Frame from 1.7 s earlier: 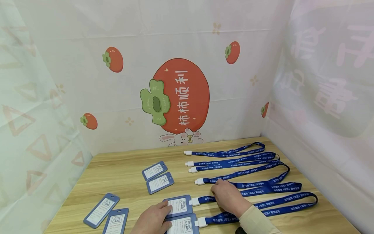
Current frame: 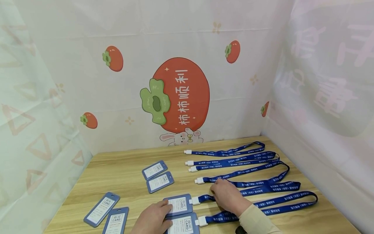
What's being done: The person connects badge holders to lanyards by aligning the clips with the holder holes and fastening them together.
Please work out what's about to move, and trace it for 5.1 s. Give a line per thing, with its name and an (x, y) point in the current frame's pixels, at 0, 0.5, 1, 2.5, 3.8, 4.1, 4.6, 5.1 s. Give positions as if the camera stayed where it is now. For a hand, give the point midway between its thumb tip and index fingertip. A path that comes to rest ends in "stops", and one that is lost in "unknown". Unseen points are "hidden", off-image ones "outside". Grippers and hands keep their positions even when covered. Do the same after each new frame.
left hand: (170, 218) (170, 217) (167, 214) (167, 216) (163, 192) (163, 192) (163, 196) (164, 197)
right hand: (209, 194) (208, 192) (201, 185) (195, 182) stops

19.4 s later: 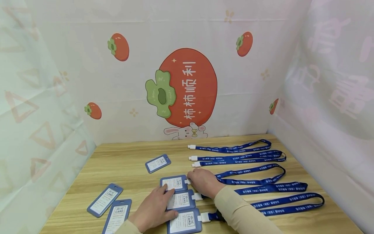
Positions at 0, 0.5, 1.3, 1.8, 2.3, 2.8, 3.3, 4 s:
left hand: (174, 204) (170, 211) (162, 212) (161, 212) (159, 210) (159, 209) (159, 208) (158, 204)

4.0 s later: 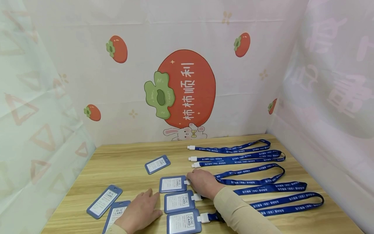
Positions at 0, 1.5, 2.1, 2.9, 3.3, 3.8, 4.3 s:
left hand: (157, 205) (161, 202) (162, 199) (164, 195) stops

